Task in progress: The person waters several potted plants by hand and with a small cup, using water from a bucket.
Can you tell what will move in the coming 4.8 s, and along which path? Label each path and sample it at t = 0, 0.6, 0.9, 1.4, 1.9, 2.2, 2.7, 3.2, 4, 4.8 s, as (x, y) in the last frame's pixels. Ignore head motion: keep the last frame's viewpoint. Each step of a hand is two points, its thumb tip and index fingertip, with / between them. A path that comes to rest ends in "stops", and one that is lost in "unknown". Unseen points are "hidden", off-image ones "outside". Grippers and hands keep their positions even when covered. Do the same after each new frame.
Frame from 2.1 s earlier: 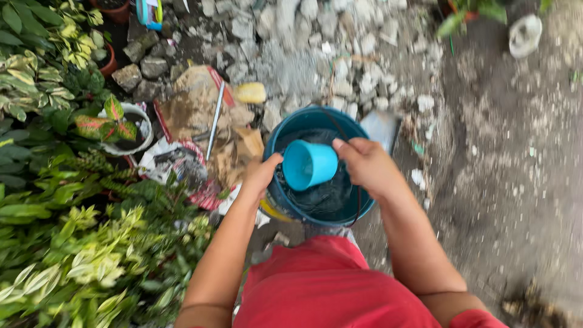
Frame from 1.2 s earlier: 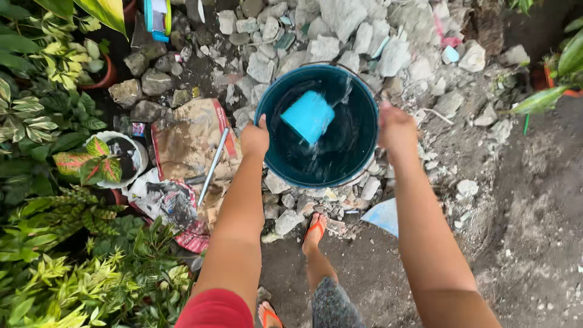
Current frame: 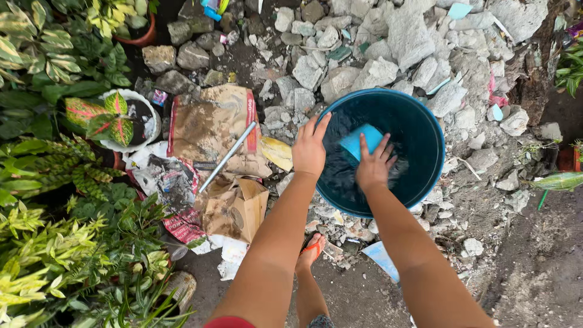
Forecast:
dark teal plastic bucket: (378, 152) (378, 152) (378, 152) (378, 152) (366, 149) (365, 151) (361, 152) (355, 137) (343, 119) (353, 141)
small light blue plastic cup: (362, 143) (353, 131) (350, 133) (338, 153) (353, 153) (370, 163) (382, 161) (371, 158) (357, 144) (381, 136)
left hand: (318, 139)/(330, 114) (320, 145)/(332, 119) (318, 141)/(329, 115) (321, 134)/(319, 120) (306, 128)/(307, 107) (305, 134)/(307, 108) (306, 125)/(303, 110) (324, 79)/(321, 70) (313, 61)/(305, 66) (301, 118)/(295, 130)
right hand: (365, 162)/(363, 134) (343, 163)/(354, 143) (352, 158)/(363, 138) (350, 159)/(346, 160) (370, 170)/(370, 162) (388, 183)/(384, 168) (414, 159)/(411, 168) (392, 165)/(382, 170) (398, 130)/(402, 132) (415, 110)/(411, 104)

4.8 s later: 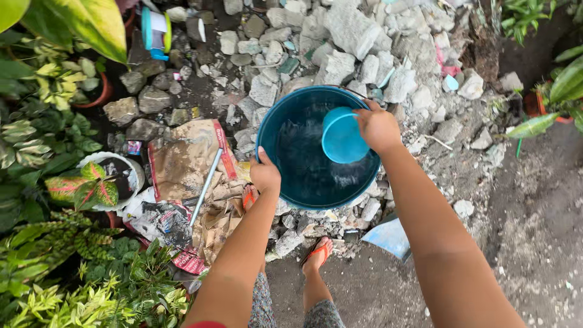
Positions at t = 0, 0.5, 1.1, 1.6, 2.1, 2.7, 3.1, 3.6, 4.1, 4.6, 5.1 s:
dark teal plastic bucket: (319, 148) (321, 144) (347, 153) (347, 153) (338, 152) (322, 135) (232, 99) (195, 100) (163, 72) stops
small light blue plastic cup: (345, 135) (348, 139) (334, 157) (337, 159) (330, 148) (330, 148) (330, 148) (330, 148) (206, 108) (212, 117) (215, 92)
left hand: (260, 148)/(260, 157) (274, 157)/(252, 152) (278, 172)/(272, 143) (291, 172)/(277, 148) (277, 157)/(268, 144) (261, 126)/(257, 140) (174, 92)/(179, 110) (164, 115)/(155, 117) (151, 104)/(130, 85) (150, 100)/(134, 91) (144, 64)/(138, 50)
right hand: (358, 118)/(355, 112) (363, 128)/(368, 113) (328, 168)/(336, 163) (351, 177)/(356, 179) (388, 173)/(405, 165) (363, 150)/(373, 148) (276, 103)/(285, 111) (236, 90)/(245, 91) (192, 118)/(179, 96) (198, 109)/(194, 101) (193, 85)/(193, 73)

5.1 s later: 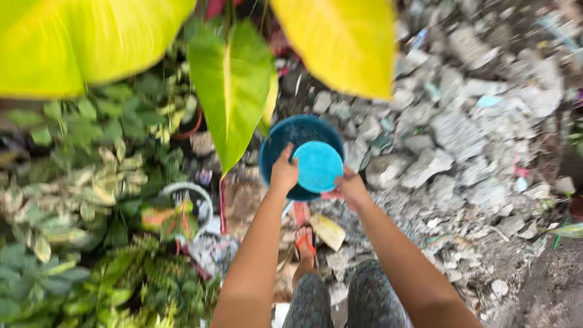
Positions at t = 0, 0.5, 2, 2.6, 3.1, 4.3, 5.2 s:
small light blue plastic cup: (317, 167) (379, 121) outside (333, 123) (309, 151) (413, 86) (513, 86)
left hand: (298, 161)/(291, 146) (372, 100)/(370, 81) (325, 93)/(311, 75) (311, 167)/(311, 137) (277, 177)/(268, 159) (373, 137)/(344, 111) (408, 106)/(379, 85)
right hand: (335, 186)/(331, 170) (435, 116)/(407, 112) outside (329, 116)/(352, 91) (308, 173)/(301, 145) (473, 51)/(436, 75) outside/(579, 77)

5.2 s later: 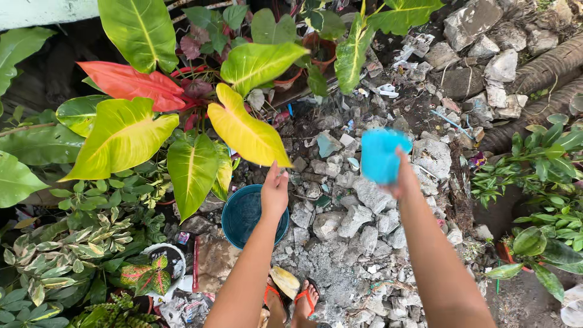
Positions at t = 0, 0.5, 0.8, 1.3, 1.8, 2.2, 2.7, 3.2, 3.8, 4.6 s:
small light blue plastic cup: (383, 156) (433, 44) (402, 22) (279, 173) (260, 213) (261, 227) (257, 223) (306, 167) (364, 98) outside
left hand: (286, 174)/(274, 162) (292, 168)/(279, 156) (278, 172)/(265, 161) (242, 205)/(225, 195) (240, 236)/(231, 223) (241, 235)/(231, 223) (241, 224)/(237, 214) (280, 165)/(279, 151) (324, 95)/(317, 90) (306, 69)/(301, 63)
right hand: (399, 147)/(388, 153) (393, 75)/(442, 35) (374, 45)/outside (268, 184)/(293, 156) (267, 229)/(257, 205) (262, 234)/(267, 220) (269, 227)/(267, 216) (303, 206)/(325, 168) (354, 103)/(378, 95) (403, 9)/outside

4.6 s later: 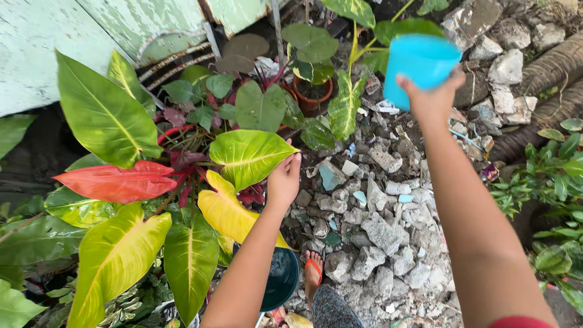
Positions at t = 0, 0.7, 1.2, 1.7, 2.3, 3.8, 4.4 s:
small light blue plastic cup: (419, 69) (416, 2) (261, 216) (216, 299) (267, 275) (196, 308) (188, 88)
left hand: (299, 157)/(293, 146) (288, 176)/(280, 165) (237, 260)/(232, 244) (205, 302)/(210, 294) (247, 291)/(236, 277) (172, 269)/(182, 260) (187, 104)/(200, 109)
right hand: (401, 82)/(455, 64) (412, 39)/outside (270, 229)/(300, 186) outside/(234, 286) (268, 284)/(273, 257) (215, 304)/(236, 268) (191, 93)/(241, 35)

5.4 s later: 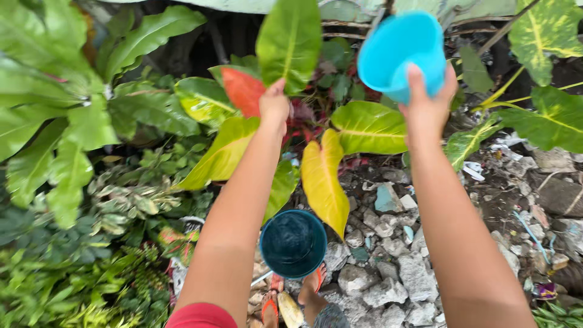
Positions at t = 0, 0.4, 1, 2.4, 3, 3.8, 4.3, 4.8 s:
dark teal plastic bucket: (293, 243) (293, 243) (293, 243) (312, 277) outside outside outside outside
small light blue plastic cup: (404, 56) (335, 179) (289, 241) (296, 272) stops
left hand: (286, 96)/(285, 80) (233, 180)/(231, 167) (212, 238)/(214, 229) (293, 277)/(282, 266) outside outside outside outside
right hand: (411, 71)/(448, 65) (362, 189)/(360, 178) (299, 243)/(313, 239) (345, 311)/(350, 310) outside outside outside outside

